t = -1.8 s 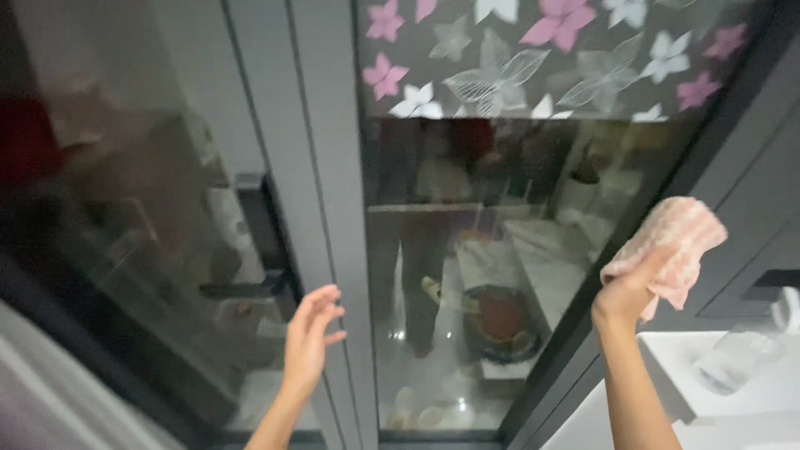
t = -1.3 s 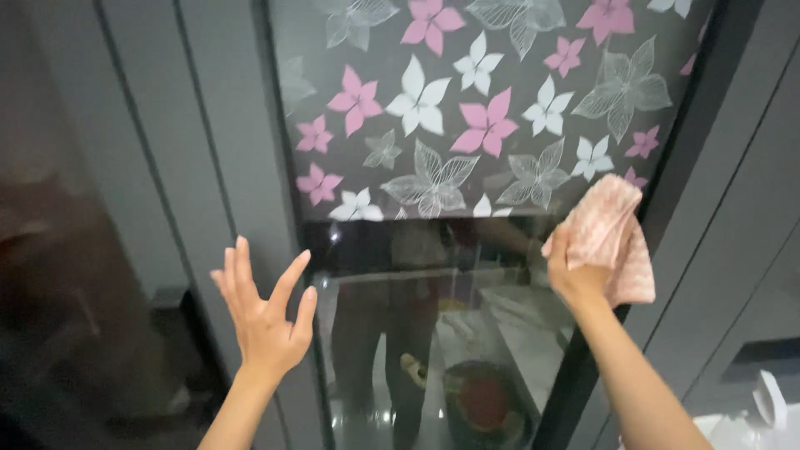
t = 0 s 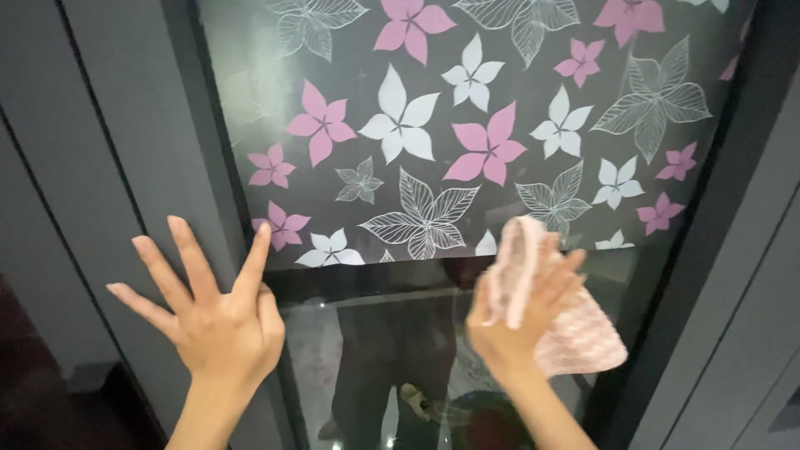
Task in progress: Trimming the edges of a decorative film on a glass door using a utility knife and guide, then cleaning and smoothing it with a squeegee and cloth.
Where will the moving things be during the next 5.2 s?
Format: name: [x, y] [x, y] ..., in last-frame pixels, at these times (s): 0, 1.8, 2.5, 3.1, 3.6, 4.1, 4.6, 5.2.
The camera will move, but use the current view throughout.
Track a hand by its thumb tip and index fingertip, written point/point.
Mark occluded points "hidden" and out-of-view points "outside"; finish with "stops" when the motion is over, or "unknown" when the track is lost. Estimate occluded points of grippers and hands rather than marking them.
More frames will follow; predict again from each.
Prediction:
pink cleaning cloth: [552, 302] [561, 436] [607, 420] [580, 418] [383, 431] outside outside outside
left hand: [248, 286]/[263, 223] [243, 296]/[274, 249] [262, 298]/[275, 256] [248, 298]/[270, 253] [246, 304]/[274, 262] [243, 304]/[280, 267] [244, 305]/[285, 276] [249, 312]/[281, 279]
right hand: [487, 274]/[535, 232] [602, 401]/[593, 391] [576, 392]/[619, 372] [572, 366]/[606, 342] [296, 444]/[315, 386] outside [566, 422]/[609, 412] outside

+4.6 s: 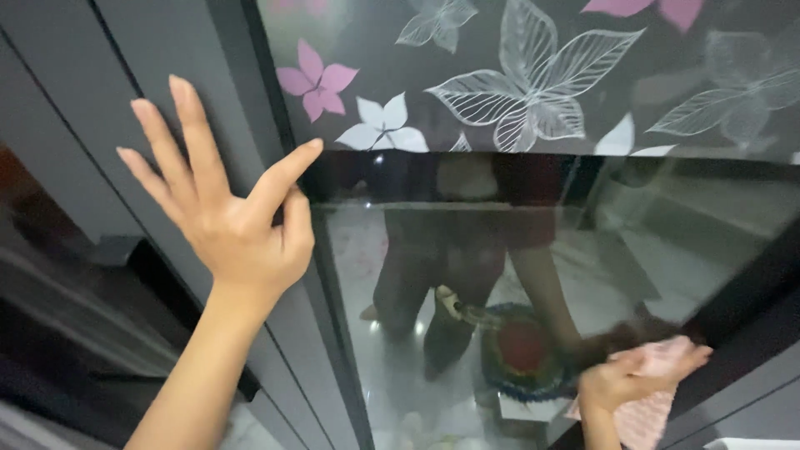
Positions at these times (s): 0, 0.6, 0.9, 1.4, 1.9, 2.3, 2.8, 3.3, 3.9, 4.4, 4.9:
pink cleaning cloth: [644, 394] [519, 393] [413, 384] [498, 391] [639, 393] [731, 339] [711, 290] [419, 264] [586, 320] [653, 355] [410, 356]
left hand: [273, 178]/[321, 146] [278, 187]/[316, 148] [284, 192]/[314, 144] [288, 193]/[320, 139] [281, 196]/[314, 144] [275, 200]/[296, 145] [271, 197]/[291, 137] [272, 200]/[293, 143] [277, 200]/[290, 160] stops
right hand: [632, 355]/[690, 355] [529, 367]/[565, 378] [363, 384]/[392, 353] [442, 405]/[414, 387] [603, 375]/[652, 362] [699, 287]/[783, 263] [735, 206]/outside [329, 230]/[326, 176] [506, 298]/[515, 257] [672, 308]/[735, 332] [342, 348]/[331, 317]

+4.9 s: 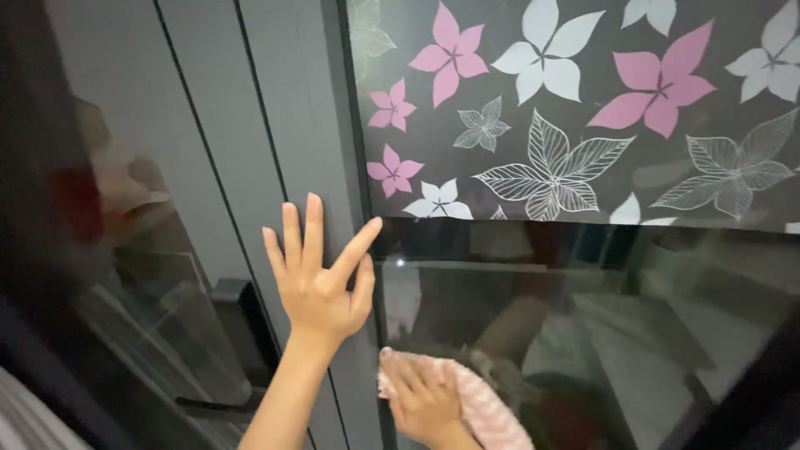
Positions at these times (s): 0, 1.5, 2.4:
pink cleaning cloth: [456, 397] [450, 445] outside
left hand: [362, 251]/[376, 219] [362, 259]/[377, 227] outside
right hand: [393, 385]/[384, 355] [426, 448]/[400, 435] [454, 447]/[437, 446]

